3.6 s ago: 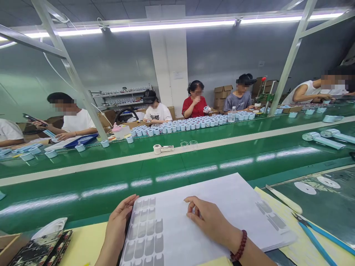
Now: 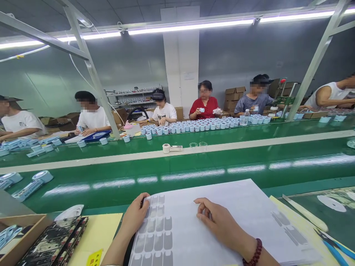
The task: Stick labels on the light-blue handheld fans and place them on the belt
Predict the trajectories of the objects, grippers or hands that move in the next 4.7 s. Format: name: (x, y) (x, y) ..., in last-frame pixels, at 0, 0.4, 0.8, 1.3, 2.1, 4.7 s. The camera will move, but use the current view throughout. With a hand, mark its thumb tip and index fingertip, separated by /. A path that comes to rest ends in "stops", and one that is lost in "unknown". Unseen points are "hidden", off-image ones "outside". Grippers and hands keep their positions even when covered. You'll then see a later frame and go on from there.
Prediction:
left hand: (146, 200)/(150, 200) (147, 199)/(151, 197) (131, 196)/(133, 193) (149, 203)/(152, 203) (149, 202)/(154, 203) unknown
right hand: (200, 215)/(193, 205) (200, 213)/(193, 205) (201, 217)/(191, 203) (183, 234)/(173, 208) (173, 232)/(167, 205) (183, 205)/(183, 192)

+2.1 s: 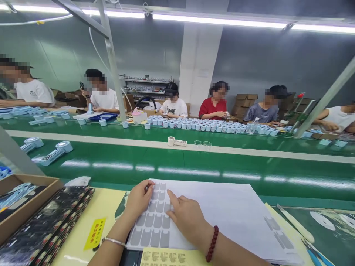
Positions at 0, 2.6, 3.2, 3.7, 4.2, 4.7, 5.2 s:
light-blue handheld fan: (56, 153) hidden (173, 213) (166, 227) (168, 230) (166, 229) (173, 239)
gray sticker label: hidden (183, 201) (199, 230) outside (168, 259) (165, 257) outside
right hand: (170, 215)/(167, 192) (183, 194)/(183, 183) (204, 221)/(201, 198) outside/(184, 223) (170, 255)/(178, 217) (166, 256)/(174, 218) outside/(184, 202)

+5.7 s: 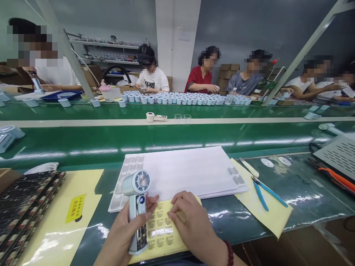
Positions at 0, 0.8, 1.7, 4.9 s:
light-blue handheld fan: (138, 208) (138, 209) (134, 191) (155, 138)
light-blue handheld fan: (8, 137) (8, 137) (8, 137) (65, 127)
clear printed text label: (169, 221) (169, 220) (137, 217) hidden
left hand: (154, 209)/(149, 197) (156, 209)/(151, 199) (129, 186)/(135, 178) (91, 140)/(98, 132)
right hand: (173, 214)/(172, 219) (171, 216)/(176, 223) (140, 215)/(142, 217) (147, 178)/(151, 169)

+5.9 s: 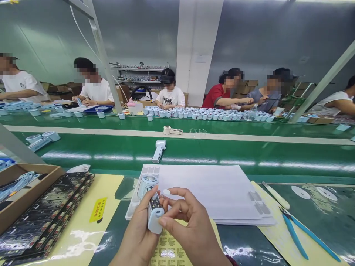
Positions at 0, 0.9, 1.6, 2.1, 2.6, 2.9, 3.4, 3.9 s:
light-blue handheld fan: (152, 201) hidden (151, 201) (156, 207) (150, 207) (148, 232) (147, 231) (154, 206)
gray sticker label: (156, 224) (155, 224) (155, 222) (156, 232) (153, 243) hidden hidden hidden
clear printed text label: hidden hidden hidden hidden hidden (181, 253) (183, 250) (155, 232)
right hand: (159, 222)/(166, 195) (158, 221)/(164, 195) (158, 221)/(163, 195) (159, 221)/(174, 180) (176, 227)/(180, 204) (185, 244)/(188, 254) (184, 243)/(192, 254) (157, 232)/(162, 235)

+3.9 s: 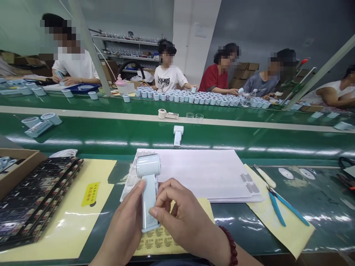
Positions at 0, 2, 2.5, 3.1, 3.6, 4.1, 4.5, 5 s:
light-blue handheld fan: (149, 189) (155, 136) stops
light-blue handheld fan: (44, 124) (44, 124) (67, 115) (97, 114) (149, 183) (148, 186) stops
left hand: (145, 179)/(148, 173) (76, 121)/(67, 121) (75, 120)/(79, 122) (113, 136)/(116, 133) (152, 175)/(153, 171) (153, 176)/(152, 174) (152, 177)/(151, 174) (150, 178)/(152, 175)

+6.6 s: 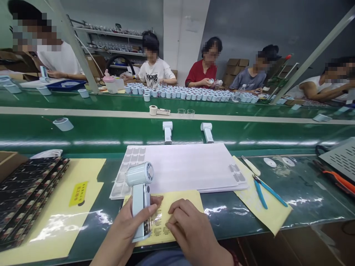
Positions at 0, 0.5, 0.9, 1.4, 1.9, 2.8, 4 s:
light-blue handheld fan: (140, 198) (140, 198) (142, 197) (140, 189) (139, 183) (136, 152) (151, 127)
clear printed text label: (166, 230) (167, 230) (155, 227) (140, 216) (142, 208) (137, 172) hidden
left hand: (157, 201)/(157, 198) (157, 200)/(156, 197) (149, 192)/(151, 189) (137, 182)/(140, 178) (141, 192)/(149, 175) (135, 150)/(140, 148) (135, 130)/(138, 139)
right hand: (172, 223)/(172, 230) (171, 225)/(171, 234) (158, 220)/(164, 225) (144, 214)/(145, 219) (146, 205)/(147, 211) (170, 163)/(169, 162) (172, 164)/(167, 163)

